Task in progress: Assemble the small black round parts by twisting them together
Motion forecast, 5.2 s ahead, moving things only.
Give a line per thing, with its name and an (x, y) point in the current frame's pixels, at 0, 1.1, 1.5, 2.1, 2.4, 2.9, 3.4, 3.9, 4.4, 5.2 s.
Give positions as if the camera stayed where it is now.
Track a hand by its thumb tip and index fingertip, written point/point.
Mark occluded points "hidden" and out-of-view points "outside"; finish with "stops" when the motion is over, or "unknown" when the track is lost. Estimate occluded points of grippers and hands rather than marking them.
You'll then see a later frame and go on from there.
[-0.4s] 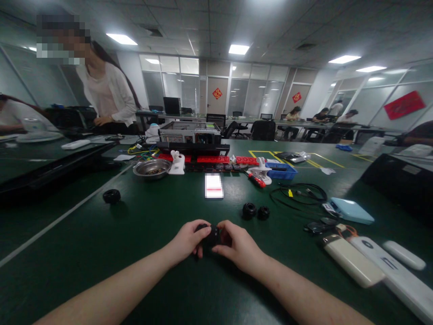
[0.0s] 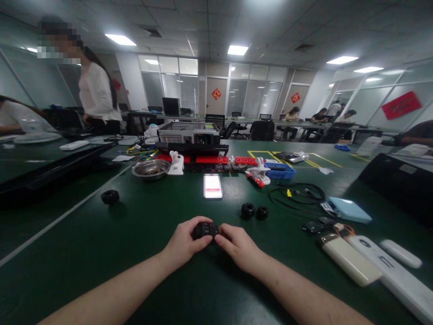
left hand: (211, 236)/(211, 223) (210, 230)/(212, 223) (211, 230)/(212, 227) (213, 239)/(213, 224) (213, 233)/(213, 229) (213, 238)/(213, 224) (210, 227)/(213, 226) (214, 246)/(216, 227) (212, 233)/(214, 229) (210, 226)/(211, 227)
right hand: (215, 237)/(219, 242) (215, 238)/(217, 238) (215, 248)/(216, 229) (216, 234)/(219, 240) (212, 249)/(216, 232) (217, 230)/(221, 245) (215, 246)/(213, 226) (217, 230)/(222, 245) (211, 251)/(216, 229) (216, 243)/(213, 228)

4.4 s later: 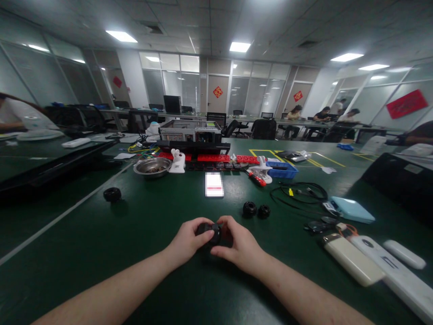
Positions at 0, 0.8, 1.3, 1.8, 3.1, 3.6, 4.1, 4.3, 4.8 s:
left hand: (214, 232)/(215, 228) (211, 224)/(212, 225) (214, 241)/(216, 222) (211, 222)/(216, 228) (215, 245)/(217, 226) (215, 227)/(217, 231) (218, 239)/(213, 214) (212, 223)/(216, 231) (216, 243)/(217, 223)
right hand: (213, 250)/(218, 227) (218, 241)/(215, 227) (225, 221)/(225, 244) (216, 247)/(215, 225) (222, 226)/(224, 246) (214, 252)/(218, 228) (218, 233)/(221, 239) (213, 249)/(217, 230) (222, 225)/(221, 243)

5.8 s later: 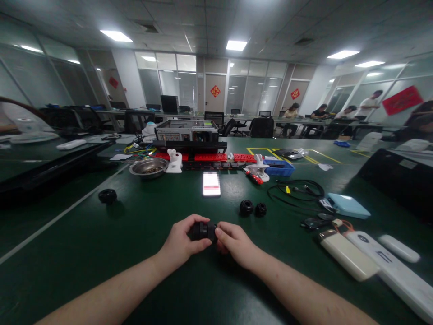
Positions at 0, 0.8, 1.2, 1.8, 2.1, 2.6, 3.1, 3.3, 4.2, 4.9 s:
left hand: (210, 239)/(207, 224) (210, 234)/(207, 221) (209, 230)/(209, 221) (210, 231)/(209, 221) (209, 231)/(209, 218) (209, 228)/(208, 224) (209, 233)/(209, 221) (208, 227)/(209, 226) (207, 226)/(209, 224) (209, 231)/(210, 221)
right hand: (214, 230)/(216, 241) (212, 235)/(213, 238) (210, 243)/(210, 236) (213, 231)/(213, 232) (212, 231)/(213, 234) (210, 242)/(212, 219) (212, 233)/(215, 236) (213, 247)/(211, 225) (212, 242)/(211, 228) (212, 237)/(214, 235)

